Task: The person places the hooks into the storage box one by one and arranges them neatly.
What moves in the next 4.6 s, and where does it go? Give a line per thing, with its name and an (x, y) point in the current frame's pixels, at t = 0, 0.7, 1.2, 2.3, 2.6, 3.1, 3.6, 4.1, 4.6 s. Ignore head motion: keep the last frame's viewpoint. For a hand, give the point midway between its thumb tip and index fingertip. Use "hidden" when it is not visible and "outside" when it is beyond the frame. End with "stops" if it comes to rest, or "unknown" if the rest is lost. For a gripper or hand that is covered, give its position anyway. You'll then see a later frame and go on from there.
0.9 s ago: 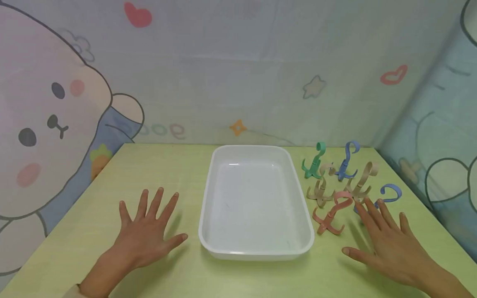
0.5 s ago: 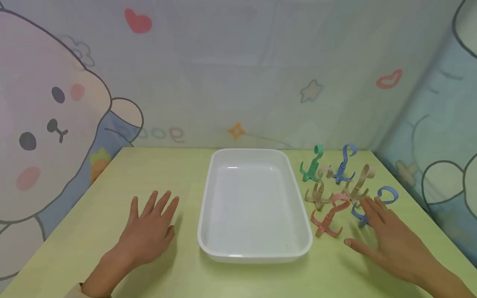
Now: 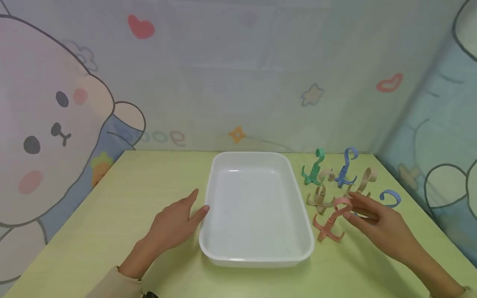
pink plastic claw hook: (331, 222) (334, 223) (341, 211) (302, 186) (291, 183) (279, 175) (268, 173) (259, 171) (256, 170)
right hand: (338, 201) (334, 200) (343, 187) (305, 162) (293, 160) (280, 153) (268, 151) (259, 148) (256, 149)

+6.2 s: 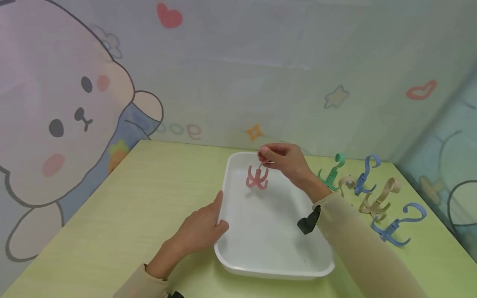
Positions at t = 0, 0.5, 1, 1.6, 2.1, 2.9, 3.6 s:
pink plastic claw hook: (259, 171) (255, 171) (253, 171) (249, 171) stops
right hand: (257, 152) (254, 151) (251, 152) (246, 152) (245, 152) (244, 158) (258, 150)

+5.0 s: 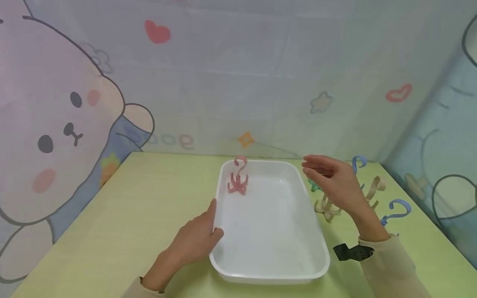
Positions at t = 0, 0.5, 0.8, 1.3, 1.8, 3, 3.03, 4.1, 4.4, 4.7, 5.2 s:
blue plastic claw hook: (385, 219) (385, 219) (385, 219) (385, 219) (385, 219) (385, 219) (385, 219) (381, 217) (379, 214) (373, 211) (362, 208)
right hand: (299, 164) (318, 166) (327, 168) (348, 168) (357, 172) (375, 185) (375, 186) (375, 197) (374, 195) (371, 192) (362, 189)

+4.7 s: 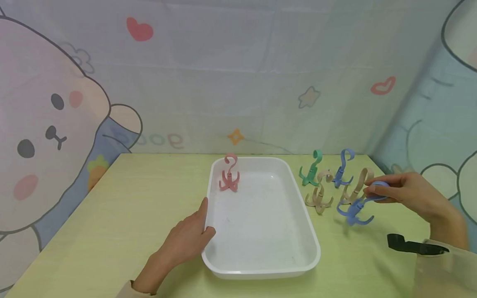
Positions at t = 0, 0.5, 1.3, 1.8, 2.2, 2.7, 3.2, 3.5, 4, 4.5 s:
blue plastic claw hook: (360, 203) (349, 200) (329, 198) (317, 195) (301, 187) (289, 183) (280, 179) (276, 180) (272, 177) (269, 173)
right hand: (360, 185) (350, 182) (329, 177) (316, 173) (300, 166) (287, 162) (278, 159) (274, 159) (269, 157) (264, 154)

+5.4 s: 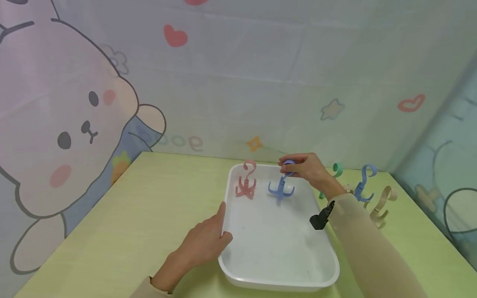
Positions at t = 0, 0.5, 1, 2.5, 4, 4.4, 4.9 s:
beige plastic claw hook: (348, 190) (348, 190) (348, 190) (348, 190) (348, 190) (348, 190) (358, 208)
right hand: (277, 164) (275, 167) (275, 167) (311, 148) (335, 168) (331, 178) (332, 189)

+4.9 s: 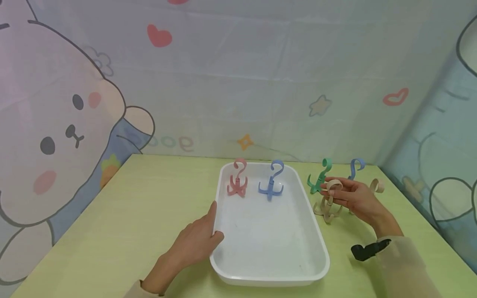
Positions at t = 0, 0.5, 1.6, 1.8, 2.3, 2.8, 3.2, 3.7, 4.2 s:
beige plastic claw hook: (329, 200) (330, 202) (331, 200) (331, 198) (333, 184) (323, 175) (306, 173) (289, 178) (275, 186)
right hand: (320, 185) (319, 189) (319, 183) (319, 181) (320, 171) (313, 161) (298, 158) (283, 163) (267, 170)

